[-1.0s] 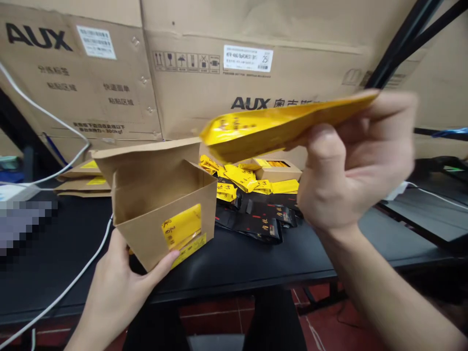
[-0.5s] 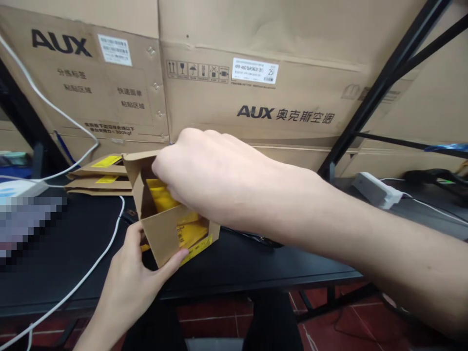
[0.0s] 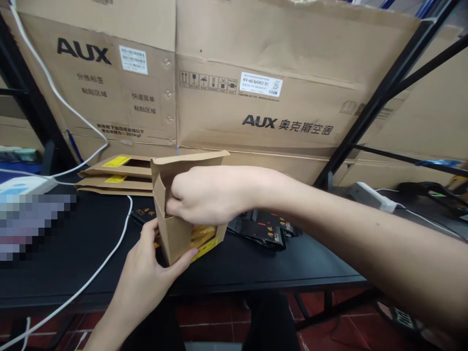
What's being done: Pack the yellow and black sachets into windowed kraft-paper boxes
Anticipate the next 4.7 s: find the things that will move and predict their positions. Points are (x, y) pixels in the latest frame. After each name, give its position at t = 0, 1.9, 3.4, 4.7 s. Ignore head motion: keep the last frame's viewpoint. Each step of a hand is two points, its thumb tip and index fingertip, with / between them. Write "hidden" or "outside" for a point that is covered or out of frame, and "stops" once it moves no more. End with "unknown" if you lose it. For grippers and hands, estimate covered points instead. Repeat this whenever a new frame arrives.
windowed kraft-paper box with yellow label: (190, 218) (129, 202) (179, 211) (153, 206)
yellow sachet: hidden (272, 174) (282, 166) hidden
left hand: (191, 243)/(168, 223) (147, 233)/(121, 219) (187, 243)/(161, 221) (165, 236)/(132, 225)
right hand: (174, 205)/(193, 224) (264, 177)/(273, 172) (294, 170)/(301, 171) (177, 144)/(184, 167)

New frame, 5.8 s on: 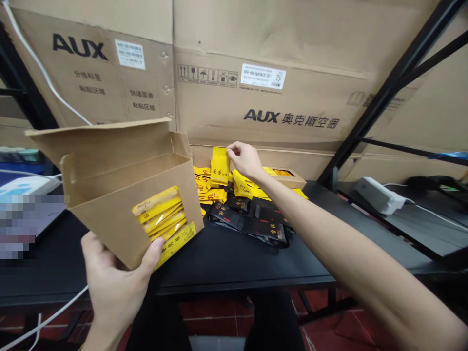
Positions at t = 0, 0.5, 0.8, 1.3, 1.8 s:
windowed kraft-paper box with yellow label: (132, 200) (154, 206) (167, 209) (175, 210) (180, 210)
yellow sachet: (220, 166) (261, 172) (270, 173) (273, 179) (272, 184)
left hand: (156, 230)/(117, 228) (168, 239)/(134, 226) (180, 242)/(142, 226) (185, 243)/(156, 226) (188, 242)/(159, 224)
right hand: (229, 151)/(224, 153) (277, 174)/(276, 168) (279, 179)/(276, 171) (282, 175)/(280, 175) (279, 175)/(282, 176)

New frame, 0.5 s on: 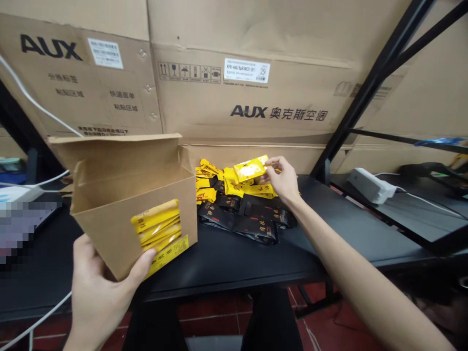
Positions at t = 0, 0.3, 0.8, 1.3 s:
windowed kraft-paper box with yellow label: (135, 210) (149, 212) (159, 213) (164, 212)
yellow sachet: (251, 169) (260, 169) (263, 175) (261, 181)
left hand: (151, 243)/(115, 232) (163, 246)/(123, 231) (169, 246)/(140, 230) (172, 245)/(143, 229)
right hand: (266, 170)/(265, 164) (269, 175)/(266, 167) (271, 170)/(270, 170) (267, 171)/(271, 171)

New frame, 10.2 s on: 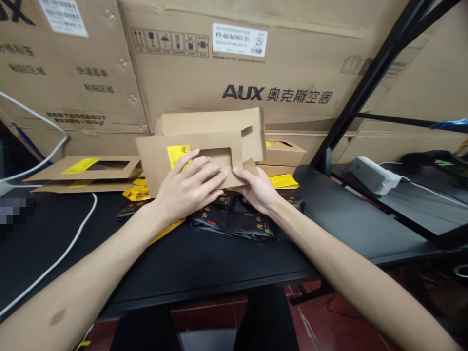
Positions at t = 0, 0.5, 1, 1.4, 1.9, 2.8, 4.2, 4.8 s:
windowed kraft-paper box with yellow label: (205, 151) (213, 161) (210, 155) (221, 154) (225, 155) (223, 159) (225, 162) (216, 163)
left hand: (219, 186)/(227, 176) (189, 159)/(175, 147) (183, 154)/(157, 137) (190, 153)/(177, 149) (196, 158)/(186, 159) (199, 156)/(185, 143) (205, 167)/(209, 174) (192, 158)/(193, 141)
right hand: (231, 168)/(229, 163) (230, 172)/(232, 167) (232, 175)/(234, 168) (231, 176)/(229, 171) (236, 172)/(231, 165) (238, 172)/(230, 162) (251, 150)/(245, 143) (241, 159)/(245, 145)

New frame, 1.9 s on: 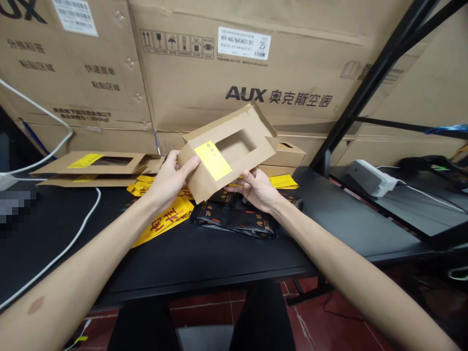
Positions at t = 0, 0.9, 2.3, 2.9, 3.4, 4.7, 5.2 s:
windowed kraft-paper box with yellow label: (228, 153) (226, 157) (228, 160) (219, 162) (222, 165) stops
left hand: (199, 156)/(189, 157) (203, 154)/(188, 141) (209, 165)/(212, 172) (196, 155)/(197, 140) (196, 166)/(203, 145) (203, 172)/(202, 155) (207, 182)/(207, 158)
right hand: (239, 169)/(233, 164) (241, 169)/(232, 161) (253, 150)/(247, 143) (243, 158)/(247, 144) (230, 180)/(235, 147) (228, 190)/(226, 163) (229, 191)/(229, 161)

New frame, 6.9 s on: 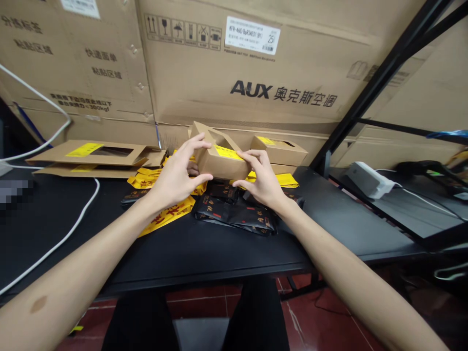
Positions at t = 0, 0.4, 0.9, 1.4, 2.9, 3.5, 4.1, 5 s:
windowed kraft-paper box with yellow label: (219, 154) (223, 149) (212, 131) (182, 117) (116, 213) (136, 188) (140, 188) (156, 201)
yellow sachet: hidden hidden hidden (244, 170) (247, 164) (255, 161) (255, 167) (211, 188)
left hand: (216, 176)/(212, 148) (218, 177)/(209, 152) (208, 164)/(185, 139) (186, 141)/(169, 137) (126, 252)/(112, 224) (149, 222)/(120, 199) (144, 222)/(124, 200) (147, 228)/(130, 203)
right hand: (233, 182)/(234, 152) (234, 176)/(244, 151) (239, 170)/(237, 161) (237, 173)/(234, 169) (244, 170)/(238, 166) (256, 158)/(244, 158) (253, 156)/(252, 157) unknown

